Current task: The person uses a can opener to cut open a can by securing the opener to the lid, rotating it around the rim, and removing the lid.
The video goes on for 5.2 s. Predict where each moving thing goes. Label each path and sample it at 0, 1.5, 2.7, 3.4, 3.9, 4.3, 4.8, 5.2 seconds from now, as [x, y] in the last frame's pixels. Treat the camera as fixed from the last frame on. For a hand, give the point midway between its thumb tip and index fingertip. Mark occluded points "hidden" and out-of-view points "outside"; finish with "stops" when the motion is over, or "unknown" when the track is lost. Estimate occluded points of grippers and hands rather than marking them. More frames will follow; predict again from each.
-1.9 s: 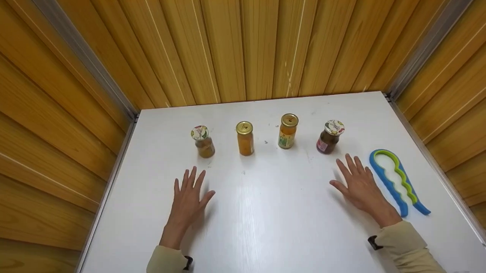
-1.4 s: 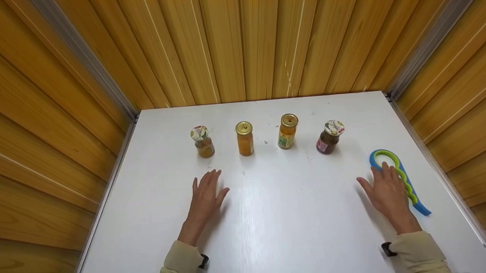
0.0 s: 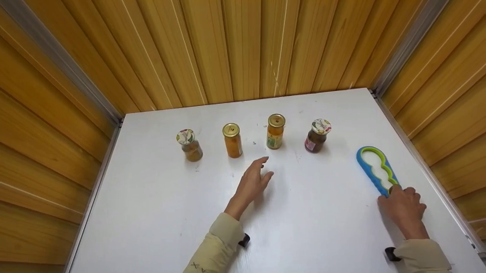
blue and green jar opener: [382, 176] [386, 172] [381, 160] [372, 156] [362, 155] [351, 153] [330, 155] [312, 158]
dark brown glass jar with pink label: [315, 140] [315, 140] [317, 137] [311, 148] [304, 157] [298, 165] [290, 173] [281, 179]
white fruit-patterned jar lid: [321, 126] [321, 126] [322, 127] [316, 138] [309, 147] [303, 155] [293, 164] [283, 169]
left hand: [275, 167] [310, 145] [325, 135] [320, 146] [313, 155] [308, 163] [299, 171] [290, 176]
right hand: [394, 201] [394, 197] [389, 187] [381, 181] [373, 181] [361, 180] [342, 181] [327, 183]

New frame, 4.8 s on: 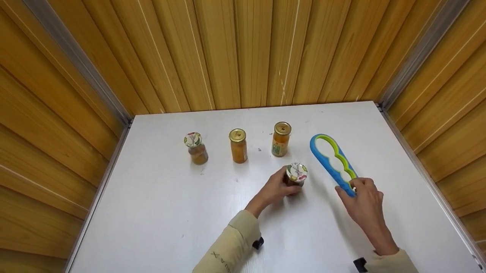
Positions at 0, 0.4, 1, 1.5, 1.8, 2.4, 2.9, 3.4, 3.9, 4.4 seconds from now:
blue and green jar opener: [335, 165] [317, 166] [296, 171] [278, 178] [271, 181] [264, 185] stops
dark brown glass jar with pink label: [294, 181] [285, 187] [273, 191] [266, 193] [261, 194] [258, 199] hidden hidden hidden hidden
white fruit-patterned jar lid: [297, 171] [287, 176] [275, 180] [269, 179] [265, 181] [263, 184] stops
left hand: [303, 180] [294, 184] [283, 187] [276, 189] [272, 190] [269, 191] [267, 190] [269, 193] stops
right hand: [346, 192] [330, 193] [312, 199] [297, 204] [289, 206] [282, 207] [282, 202] [282, 197] [282, 203] [284, 203]

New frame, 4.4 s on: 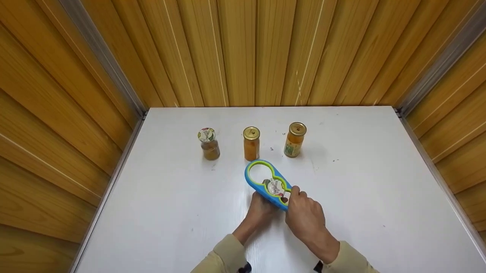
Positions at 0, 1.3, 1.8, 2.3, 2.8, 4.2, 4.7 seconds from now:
blue and green jar opener: [275, 188] [279, 206] [276, 220] [281, 207] [298, 198] [320, 194] [331, 191]
dark brown glass jar with pink label: hidden hidden hidden [276, 229] [272, 226] [263, 217] [250, 211]
white fruit-patterned jar lid: [276, 187] [279, 204] [275, 218] [283, 206] [298, 198] [322, 195] [333, 191]
left hand: [282, 192] [290, 217] unknown
right hand: [295, 204] [302, 205] [297, 213] [299, 207] [315, 204] [335, 205] [346, 203]

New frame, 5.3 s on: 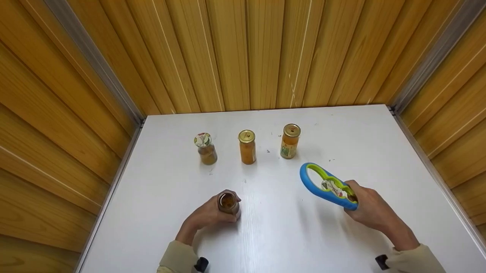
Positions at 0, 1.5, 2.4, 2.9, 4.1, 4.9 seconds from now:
blue and green jar opener: [331, 187] [334, 188] [338, 190] [337, 190] [328, 187] [318, 188]
dark brown glass jar with pink label: [229, 206] [179, 173] [170, 159] [169, 158] [172, 163] [172, 163]
white fruit-patterned jar lid: [333, 188] [336, 189] [339, 191] [339, 191] [329, 188] [319, 189]
left hand: [242, 212] [188, 173] [176, 161] [174, 160] [178, 174] [220, 184]
right hand: [347, 200] [351, 201] [353, 203] [353, 203] [344, 200] [333, 200]

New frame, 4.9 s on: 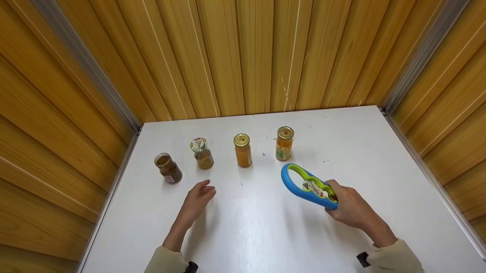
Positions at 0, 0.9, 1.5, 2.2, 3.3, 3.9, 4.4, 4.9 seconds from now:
blue and green jar opener: [312, 188] [291, 193] [282, 204] [278, 210] [277, 213] [277, 212] [283, 205] [291, 202]
white fruit-patterned jar lid: [314, 189] [293, 194] [284, 204] [280, 210] [280, 213] [279, 214] [267, 213] [246, 218]
left hand: [216, 187] [266, 197] [276, 199] [279, 199] [281, 203] [281, 207] [270, 202] [250, 208]
right hand: [327, 200] [307, 203] [298, 212] [294, 217] [292, 217] [293, 217] [298, 212] [307, 210]

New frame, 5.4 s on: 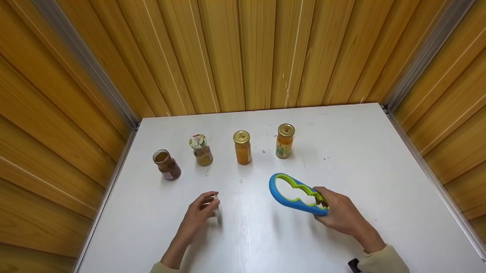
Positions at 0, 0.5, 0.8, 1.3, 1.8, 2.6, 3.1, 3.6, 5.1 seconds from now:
blue and green jar opener: [301, 196] [306, 194] [308, 193] [310, 192] [312, 193] [315, 193] [317, 193] [322, 191] [330, 188]
white fruit-patterned jar lid: [216, 206] [187, 196] [175, 193] [165, 195] stops
left hand: [222, 198] [196, 191] [184, 191] [173, 195] [173, 194] [172, 194] [170, 194] [173, 193] [197, 163]
right hand: [316, 205] [322, 205] [323, 204] [326, 204] [327, 205] [330, 204] [333, 205] [337, 204] [345, 202]

